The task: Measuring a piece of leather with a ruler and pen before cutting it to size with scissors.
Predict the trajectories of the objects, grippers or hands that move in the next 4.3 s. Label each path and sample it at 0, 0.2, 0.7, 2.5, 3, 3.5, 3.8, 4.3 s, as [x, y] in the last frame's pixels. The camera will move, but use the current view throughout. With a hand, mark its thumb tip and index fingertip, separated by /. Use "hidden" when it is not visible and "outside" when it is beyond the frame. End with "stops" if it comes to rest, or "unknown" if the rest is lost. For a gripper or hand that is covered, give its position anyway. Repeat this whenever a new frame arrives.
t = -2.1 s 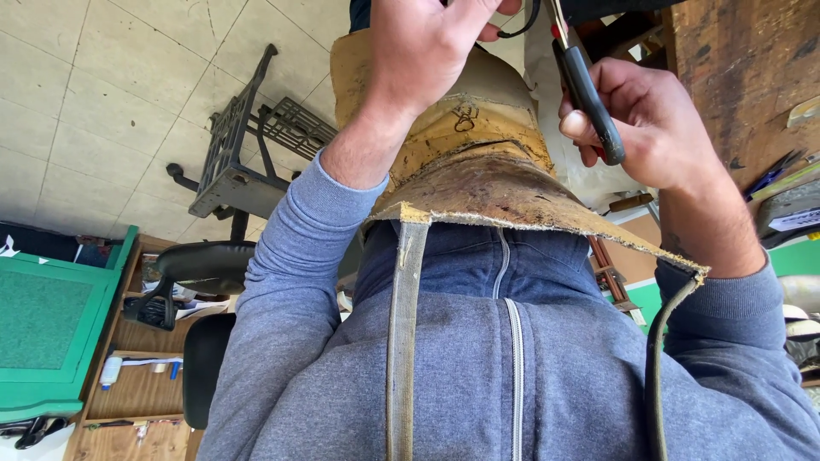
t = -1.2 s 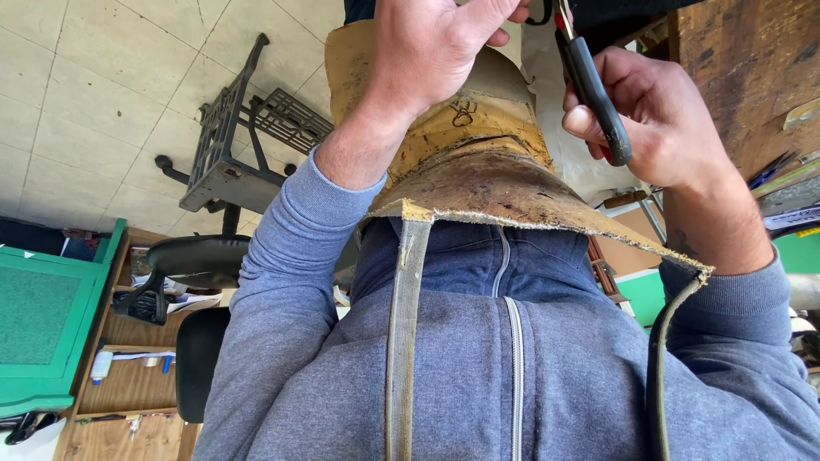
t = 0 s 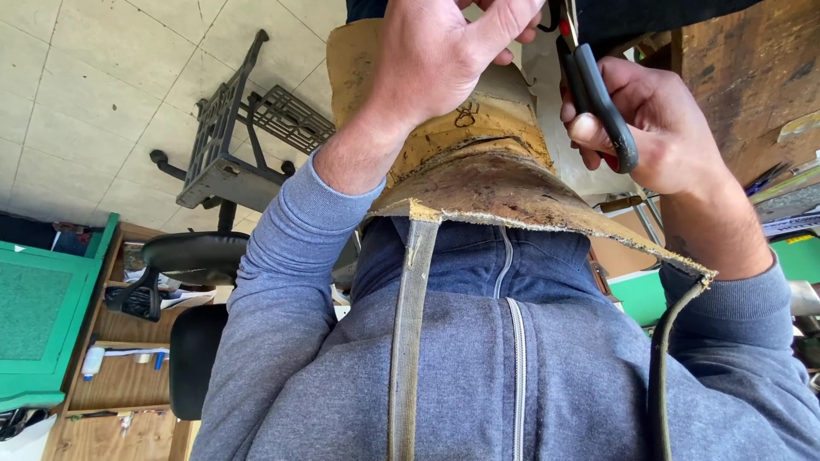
black and red handled scissors: [586, 72] [585, 71] [585, 59] [576, 42] [572, 26] [572, 24] [574, 5] [576, 2]
small black leather piece: [550, 22] [551, 19] [550, 5] outside hidden hidden hidden hidden
left hand: outside/[529, 6] outside/[532, 3] outside/[528, 10] outside outside outside outside outside
right hand: [569, 131]/[567, 118] [568, 129]/[578, 120] [567, 121]/[578, 110] [552, 105]/[572, 103] [546, 92]/[562, 80] [543, 91]/[562, 84] [548, 74]/[559, 65] [550, 73]/[567, 67]

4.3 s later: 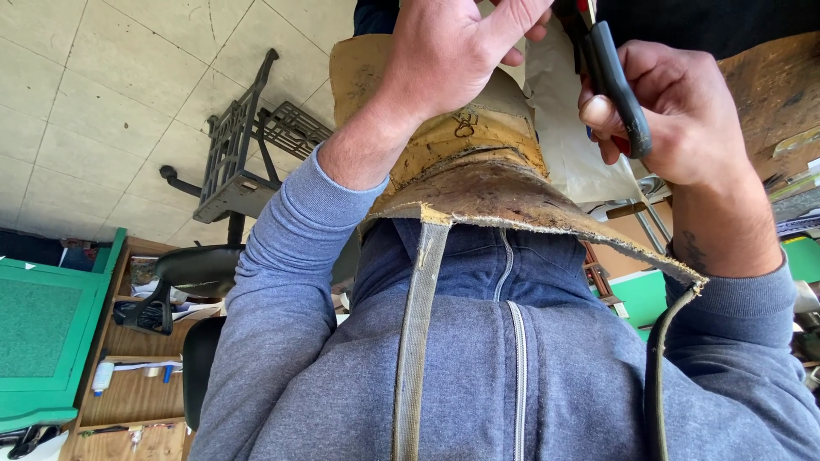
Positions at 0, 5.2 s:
black and red handled scissors: [602, 54] [552, 169]
right hand: [580, 112]/[594, 105] [539, 210]/[550, 211]

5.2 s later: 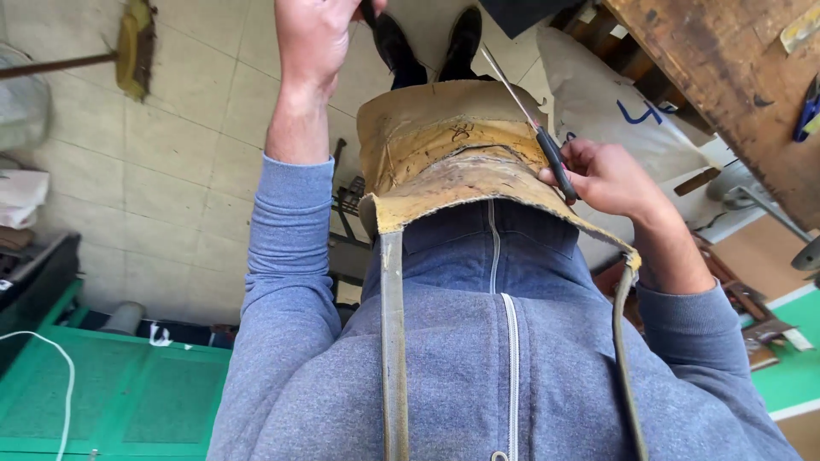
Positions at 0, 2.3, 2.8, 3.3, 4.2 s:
black and red handled scissors: [542, 136] [601, 87] [595, 85] stops
right hand: [541, 175]/[557, 176] [594, 129]/[614, 123] [591, 125]/[601, 121] [587, 123]/[598, 119] [593, 120]/[604, 115]

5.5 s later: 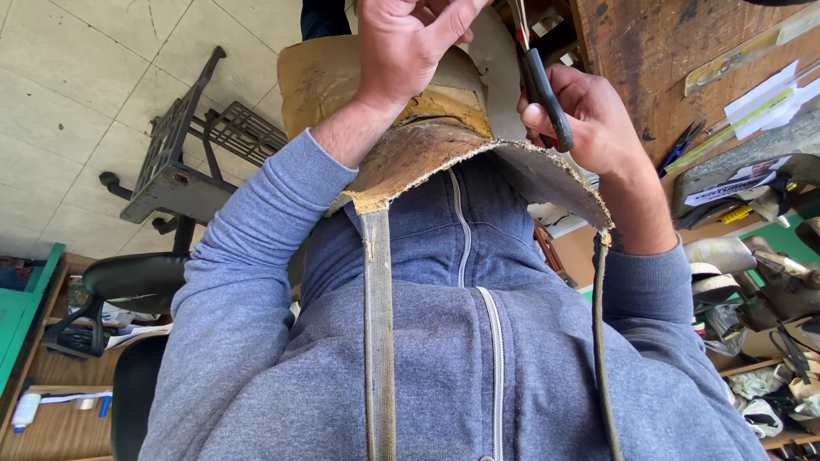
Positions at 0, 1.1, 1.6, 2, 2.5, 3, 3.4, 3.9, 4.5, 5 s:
left hand: outside/[467, 16] outside/[477, 21] outside outside outside outside outside outside outside/[472, 22] outside/[489, 1]
right hand: [520, 115]/[529, 111] [523, 114]/[527, 108] [520, 110]/[528, 107] [514, 107]/[520, 101] [516, 110]/[522, 105] [514, 108]/[521, 105] [519, 108]/[522, 100] [519, 108]/[522, 102] [519, 108]/[519, 101] [518, 103]/[520, 94]

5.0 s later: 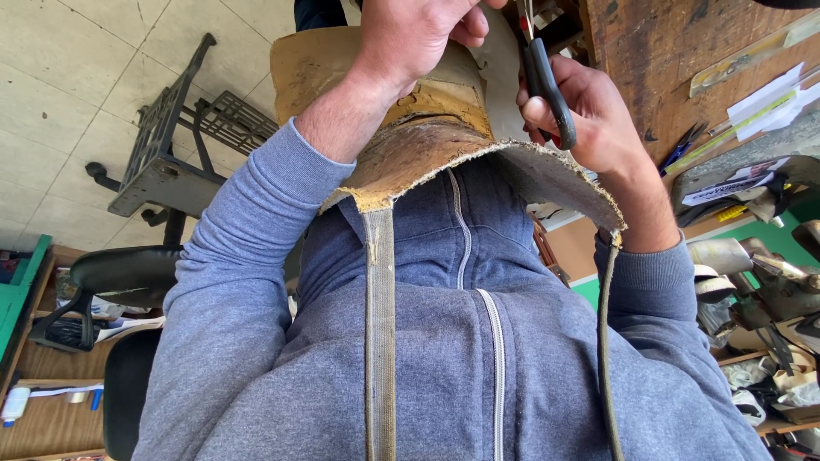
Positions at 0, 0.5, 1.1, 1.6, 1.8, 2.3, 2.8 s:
black and red handled scissors: [538, 61] [540, 64] [536, 55] [537, 63] [541, 55] [541, 50] [542, 35]
right hand: [524, 107]/[525, 97] [522, 107]/[534, 110] [521, 99]/[529, 96] [522, 114]/[542, 116] [526, 105]/[535, 104] [529, 100]/[546, 109] [530, 89]/[548, 99]

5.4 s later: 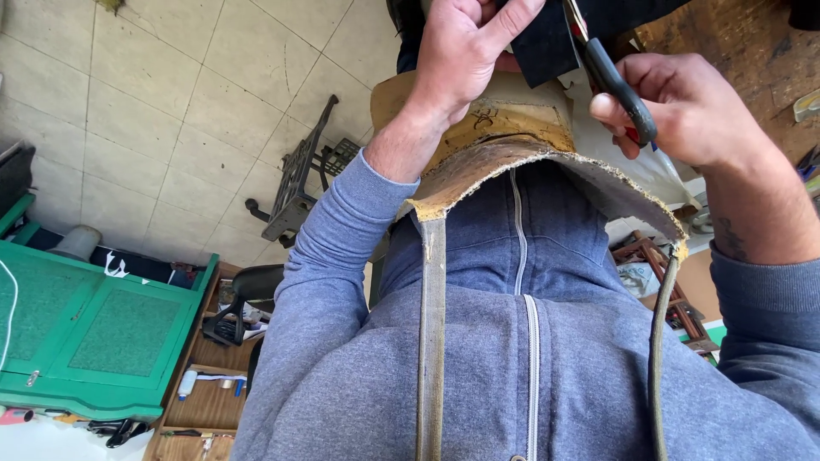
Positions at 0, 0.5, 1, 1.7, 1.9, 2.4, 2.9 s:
black and red handled scissors: [598, 61] [603, 57] [601, 43] [611, 31] [619, 26] [621, 19] [606, 16]
large black leather sheet: hidden [558, 38] [554, 38] [550, 42] [548, 46] stops
right hand: [591, 107]/[616, 123] [590, 100]/[621, 114] [587, 88]/[615, 102] [593, 75]/[618, 82] [597, 61]/[617, 70] [594, 52]/[616, 69] [583, 52]/[604, 65]

